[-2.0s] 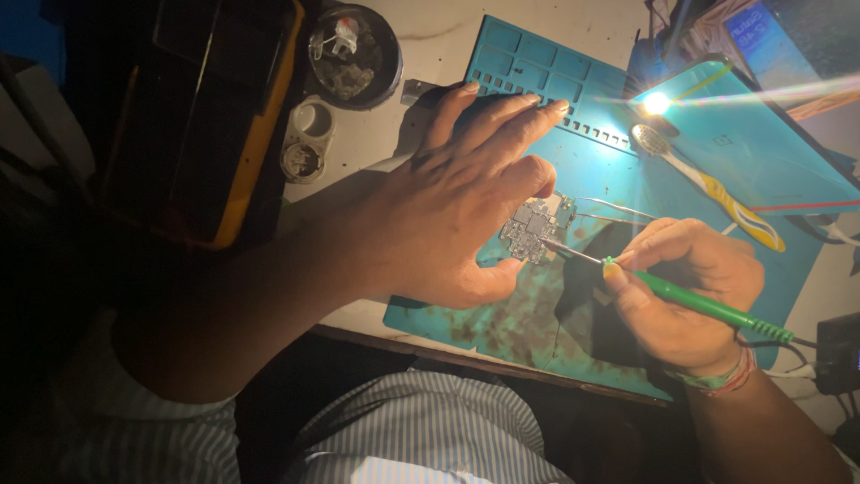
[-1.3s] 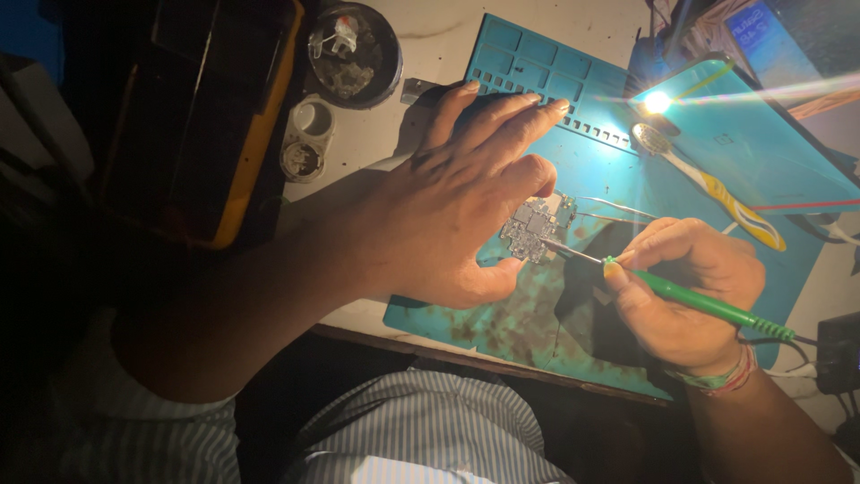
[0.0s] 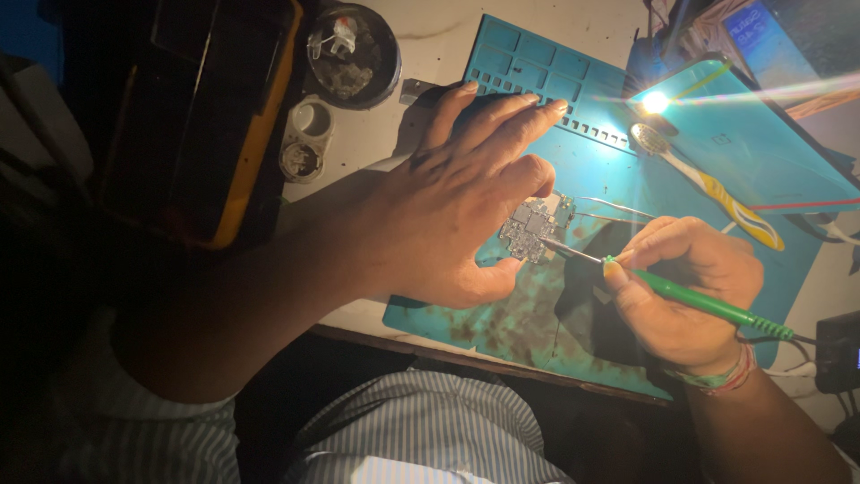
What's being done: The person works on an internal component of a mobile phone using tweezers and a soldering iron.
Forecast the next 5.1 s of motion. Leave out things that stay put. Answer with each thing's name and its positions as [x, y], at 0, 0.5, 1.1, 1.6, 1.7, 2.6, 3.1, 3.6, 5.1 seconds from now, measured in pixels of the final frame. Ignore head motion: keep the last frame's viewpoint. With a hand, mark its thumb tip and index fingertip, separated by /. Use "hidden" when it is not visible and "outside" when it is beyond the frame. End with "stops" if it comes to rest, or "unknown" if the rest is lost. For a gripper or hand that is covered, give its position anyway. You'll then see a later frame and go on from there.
green soldering iron: [671, 289] [672, 290] [691, 291] [682, 291] [681, 295] [682, 291] [678, 298] stops
right hand: [612, 266]/[637, 259] [614, 267]/[637, 261] [632, 269]/[649, 263] [626, 268]/[643, 265] [624, 269]/[643, 265] [629, 267]/[643, 263] [622, 272]/[640, 268] [616, 279]/[638, 273] [615, 279]/[636, 273]

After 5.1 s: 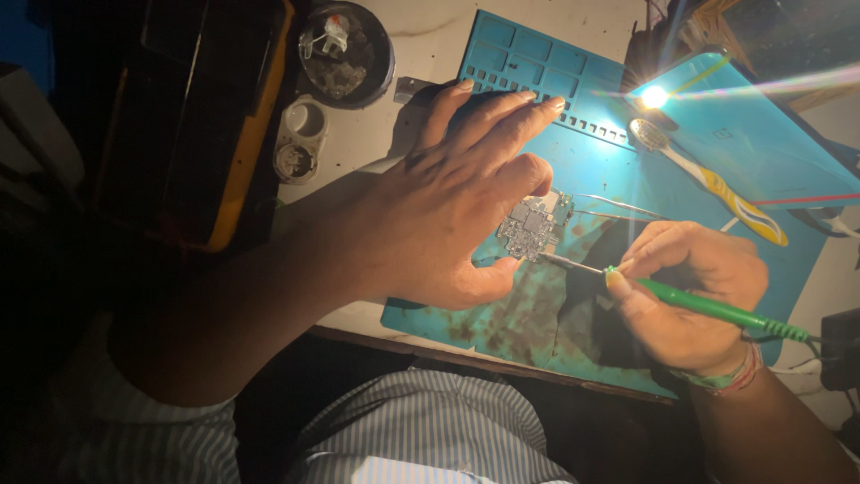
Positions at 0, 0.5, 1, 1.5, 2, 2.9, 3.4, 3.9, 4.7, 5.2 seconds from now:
right hand: [614, 275]/[635, 268] [611, 277]/[635, 271] [609, 277]/[632, 274] [614, 274]/[635, 270] [614, 273]/[636, 269] [611, 275]/[635, 270] [616, 274]/[636, 270] [620, 272]/[639, 266] [625, 266]/[641, 262] [627, 263]/[645, 258]

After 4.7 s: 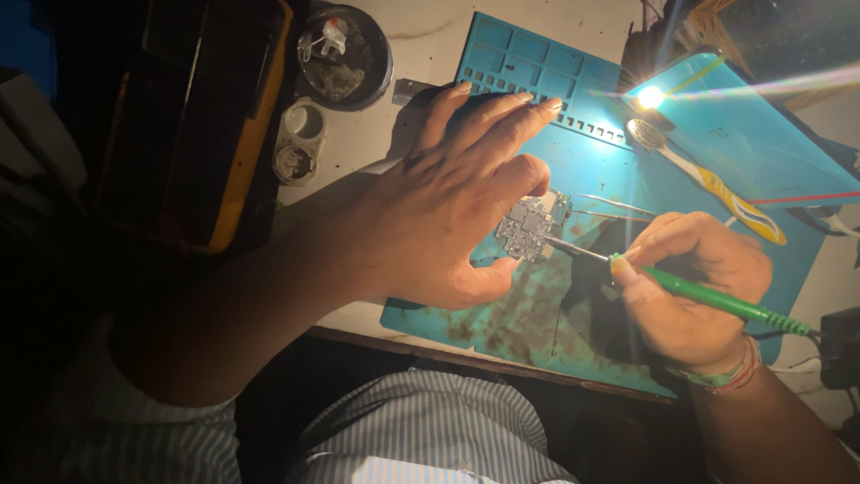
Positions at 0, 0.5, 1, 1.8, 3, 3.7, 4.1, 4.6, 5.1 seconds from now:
left hand: [499, 266]/[522, 192] [501, 267]/[524, 193] [501, 268]/[524, 193] [500, 266]/[524, 193] [501, 267]/[525, 196] [502, 267]/[526, 193] [501, 267]/[526, 193] [503, 268]/[527, 193] [504, 268]/[536, 180]

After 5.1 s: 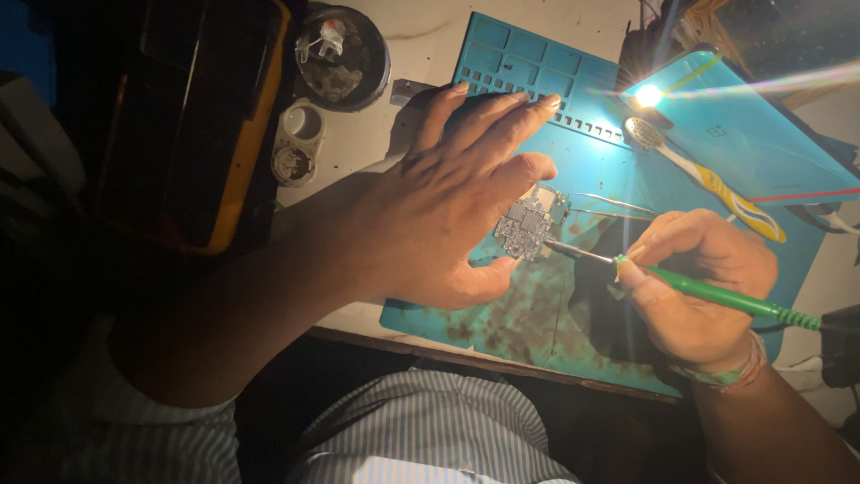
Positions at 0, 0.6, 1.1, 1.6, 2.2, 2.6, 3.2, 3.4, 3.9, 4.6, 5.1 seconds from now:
left hand: [501, 267]/[532, 179] [512, 262]/[502, 177] stops

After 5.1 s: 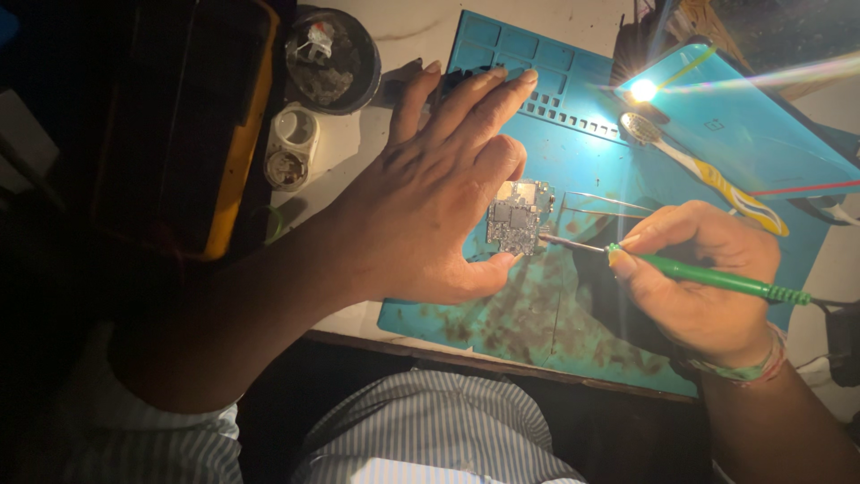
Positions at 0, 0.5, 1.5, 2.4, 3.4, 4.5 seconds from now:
green soldering iron: [679, 269] [679, 270] [678, 272] [709, 299] [636, 347] [627, 336]
small phone circuit board: [519, 216] [519, 217] [520, 218] [519, 227] [524, 240] [515, 238]
left hand: [509, 262]/[500, 175] [508, 261]/[498, 177] [507, 264]/[499, 176] [503, 249]/[482, 195] [492, 281]/[533, 209] [499, 273]/[526, 209]
right hand: [623, 259]/[637, 250] [622, 259]/[637, 254] [621, 261]/[636, 252] [665, 269]/[690, 257] [614, 328]/[632, 315] [603, 323]/[618, 311]

